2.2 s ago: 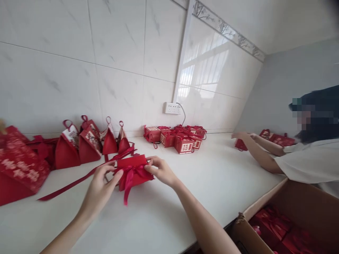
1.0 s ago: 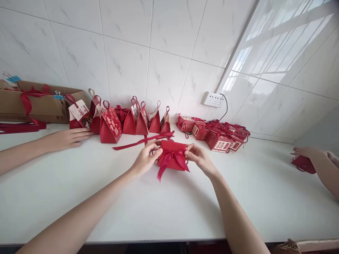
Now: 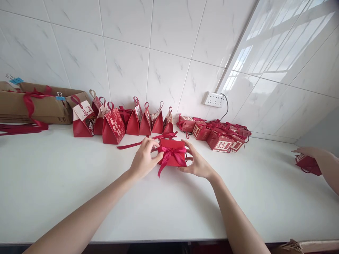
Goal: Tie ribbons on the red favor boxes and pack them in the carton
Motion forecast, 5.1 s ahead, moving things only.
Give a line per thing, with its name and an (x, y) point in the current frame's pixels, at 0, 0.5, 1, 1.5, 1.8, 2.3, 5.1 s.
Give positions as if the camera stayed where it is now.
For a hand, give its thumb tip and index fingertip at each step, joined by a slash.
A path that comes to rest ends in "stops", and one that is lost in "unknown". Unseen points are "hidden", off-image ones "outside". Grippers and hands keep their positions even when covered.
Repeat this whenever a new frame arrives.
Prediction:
red favor box with ribbon bow: (172, 154) (172, 153) (174, 151) (204, 135) (195, 144) (197, 150) hidden
left hand: (160, 151)/(158, 149) (163, 156)/(162, 150) (157, 148)/(156, 146) (162, 161)/(162, 161) (159, 157)/(160, 157) (155, 157)/(158, 157) (297, 240)/(317, 240)
right hand: (178, 169)/(180, 139) (179, 169)/(180, 139) (180, 166)/(183, 138) (201, 144)/(220, 131) (197, 149)/(215, 136) (198, 150)/(214, 146) unknown

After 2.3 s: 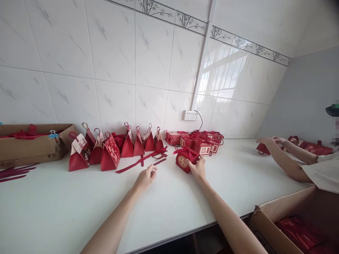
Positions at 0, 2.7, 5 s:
red favor box with ribbon bow: (186, 159) hidden (296, 231)
left hand: (154, 172)/(156, 172) (262, 207)/(274, 203) (263, 208)/(274, 205)

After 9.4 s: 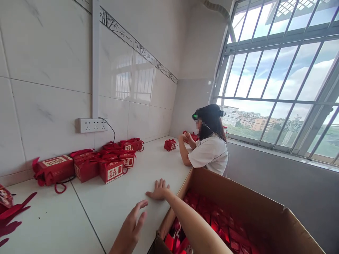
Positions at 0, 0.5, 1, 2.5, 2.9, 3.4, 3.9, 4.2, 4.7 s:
red triangular favor box with white cartoon flap: hidden hidden hidden hidden outside (18, 236) (29, 250) outside outside
left hand: (143, 213)/(146, 204) outside/(24, 249) outside unknown
right hand: (145, 194)/(156, 181) (97, 205)/(100, 190) (15, 252)/(3, 250) unknown

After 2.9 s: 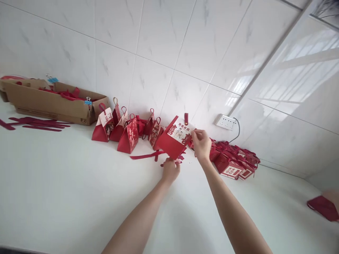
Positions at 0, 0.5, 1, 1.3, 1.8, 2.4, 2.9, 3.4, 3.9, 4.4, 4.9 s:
red triangular favor box with white cartoon flap: (174, 139) (197, 161) (203, 172) (209, 181) (213, 185) (213, 185) (213, 185) (213, 186) (214, 187) (210, 181) (210, 183)
left hand: (176, 164)/(180, 163) (184, 163)/(184, 155) (197, 169)/(193, 162) (203, 176)/(199, 169) (207, 180)/(203, 173) stops
right hand: (194, 132)/(194, 133) (209, 166)/(214, 162) (217, 170)/(219, 168) (220, 167)/(228, 161) (221, 166)/(221, 164) (223, 165)/(221, 167) (223, 167)/(221, 168) (227, 170)/(221, 164) (226, 165)/(223, 167) (283, 229)/(290, 236) (279, 227)/(287, 237)

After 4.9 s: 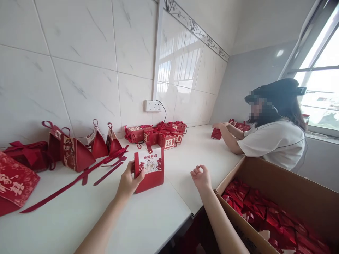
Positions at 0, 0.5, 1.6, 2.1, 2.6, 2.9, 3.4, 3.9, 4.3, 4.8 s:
right hand: (198, 165)/(203, 167) (205, 154)/(201, 158) (149, 145)/(149, 142) (151, 152)/(152, 153) (153, 151)/(152, 151) (152, 152)/(152, 149) (152, 152)/(152, 151) (153, 149)/(151, 152) (153, 149)/(151, 147) (152, 150)/(152, 153)

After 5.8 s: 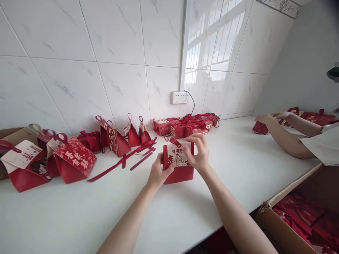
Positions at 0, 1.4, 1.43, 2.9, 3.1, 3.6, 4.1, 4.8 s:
red triangular favor box with white cartoon flap: (179, 163) (177, 162) (179, 163) (177, 163) (176, 162) (176, 163) (168, 174) (171, 167)
left hand: (173, 163)/(169, 156) (176, 147)/(175, 141) (172, 148)/(171, 139) (176, 140)/(173, 146) (177, 139)/(172, 146) (178, 135)/(173, 145) (162, 147)/(169, 141) (175, 143)/(168, 149)
right hand: (187, 141)/(187, 139) (201, 132)/(189, 143) (203, 131)/(191, 144) (178, 145)/(177, 148) (178, 145)/(176, 147) (176, 145)/(176, 144) (175, 161)/(170, 147) (173, 149)/(175, 148)

